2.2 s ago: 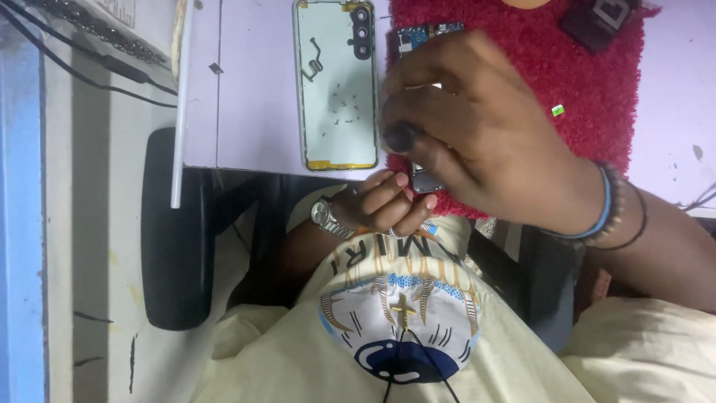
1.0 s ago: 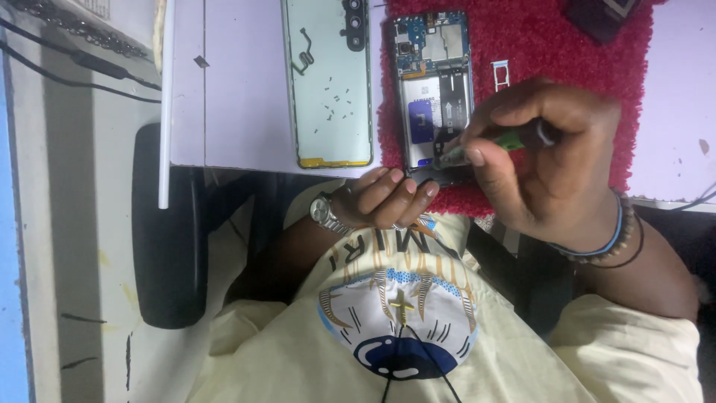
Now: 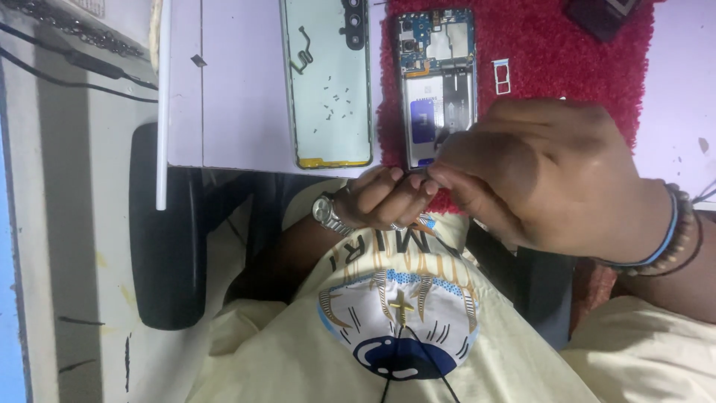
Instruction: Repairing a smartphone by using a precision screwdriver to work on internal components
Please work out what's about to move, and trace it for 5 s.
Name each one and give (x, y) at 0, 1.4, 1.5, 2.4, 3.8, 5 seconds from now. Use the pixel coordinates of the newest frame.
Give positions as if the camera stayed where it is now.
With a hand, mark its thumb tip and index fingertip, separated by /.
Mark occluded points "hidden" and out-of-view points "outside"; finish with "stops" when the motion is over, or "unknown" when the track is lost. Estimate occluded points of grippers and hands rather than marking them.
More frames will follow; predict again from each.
green precision screwdriver: hidden (460, 151) (461, 150) (458, 161) (480, 156) hidden
left hand: (432, 186)/(427, 189) (429, 179)/(426, 182) (432, 181)/(431, 185) (412, 189)/(422, 194) (424, 208)/(422, 194) (414, 181)/(413, 192)
right hand: (432, 180)/(446, 170) (426, 193)/(466, 140) (451, 170)/(464, 157) (463, 174)/(455, 142) (487, 160)/(472, 148) (441, 174)/(437, 181)

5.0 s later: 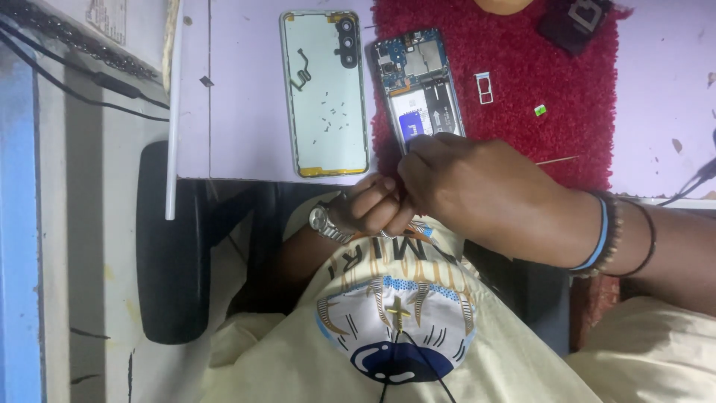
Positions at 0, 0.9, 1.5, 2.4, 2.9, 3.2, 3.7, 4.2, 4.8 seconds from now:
green precision screwdriver: hidden hidden (508, 171) (526, 184) (481, 189) (486, 184) (484, 192) (474, 187) (482, 186)
opened smartphone with exposed battery: (422, 106) (426, 82) (422, 114) stops
left hand: (409, 188)/(409, 198) (414, 185)/(417, 196) (413, 192)/(415, 196) (412, 189)/(417, 190) (425, 184)/(413, 196) (420, 168)/(407, 196) stops
right hand: (434, 179)/(430, 186) (360, 133)/(371, 145) (520, 154)/(585, 143) (480, 184)/(511, 167) (485, 203)/(480, 177) (479, 215)/(489, 176) (492, 210)/(476, 174) (500, 207)/(481, 178) (489, 220)/(488, 177)

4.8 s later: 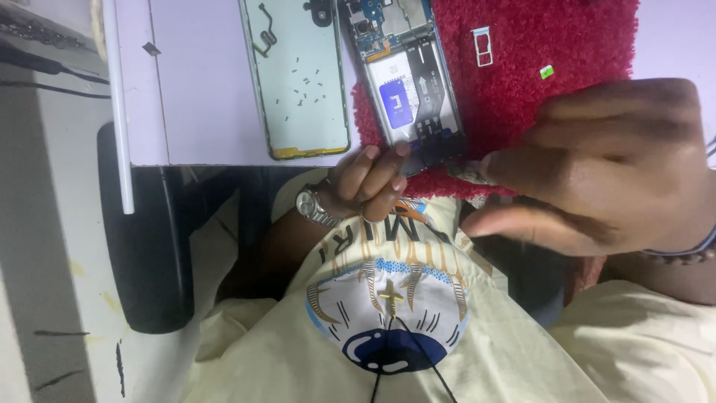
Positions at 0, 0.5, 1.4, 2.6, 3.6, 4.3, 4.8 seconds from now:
green precision screwdriver: (477, 172) (472, 170) hidden (514, 144) (477, 177) (446, 181) (458, 184)
left hand: (407, 147)/(395, 181) (405, 149)/(394, 183) (408, 149)/(398, 178) (389, 160)/(392, 178) (406, 152)/(390, 175) (414, 159)/(399, 174) (399, 157)/(387, 177)
right hand: (483, 213)/(483, 161) (494, 199)/(482, 164) (432, 176)/(428, 158) (473, 138)/(506, 113) (461, 189)/(487, 163) (480, 203)/(472, 182) (458, 222)/(483, 194)

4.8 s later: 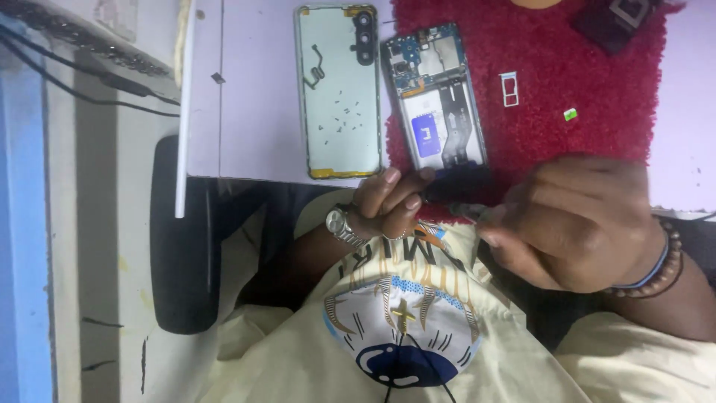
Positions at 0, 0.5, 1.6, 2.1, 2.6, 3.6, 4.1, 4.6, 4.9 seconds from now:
green precision screwdriver: (479, 213) (479, 212) hidden hidden hidden (498, 218) (532, 210) (572, 201) (599, 195)
opened smartphone with exposed battery: (436, 114) (436, 111) (436, 111) (434, 111) (439, 109) (445, 111) (439, 49) (433, 112) (431, 114)
left hand: (423, 182)/(411, 200) (430, 175)/(411, 199) (426, 168)/(413, 199) (415, 174)/(395, 198) (409, 177)/(395, 199) (429, 183)/(424, 191) (429, 175)/(420, 187) (430, 166)/(426, 222) (439, 184)/(434, 194)
right hand: (477, 248)/(502, 223) (482, 251)/(493, 215) (531, 204)/(500, 199) (438, 191)/(438, 193) (438, 195)/(446, 195) (475, 205)/(476, 216) (374, 115)/(353, 107) (500, 110)/(489, 83) (587, 215)/(635, 184)

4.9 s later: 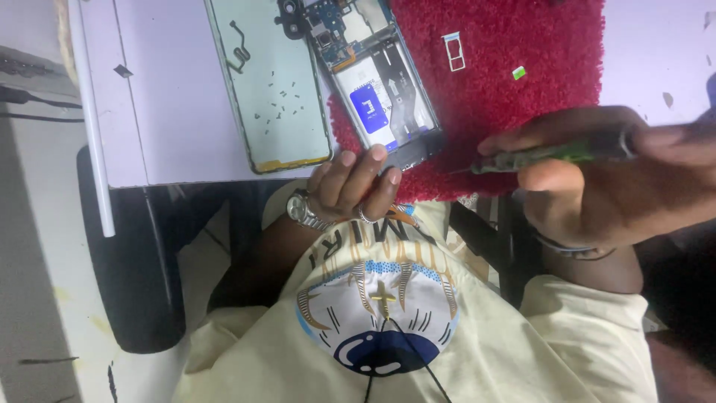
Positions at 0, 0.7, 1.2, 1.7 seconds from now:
green precision screwdriver: (548, 154) (514, 150) (499, 151) (483, 157)
right hand: (539, 177)/(582, 138) (578, 148)/(479, 141) (458, 180)/(573, 161) (450, 202)/(540, 156)

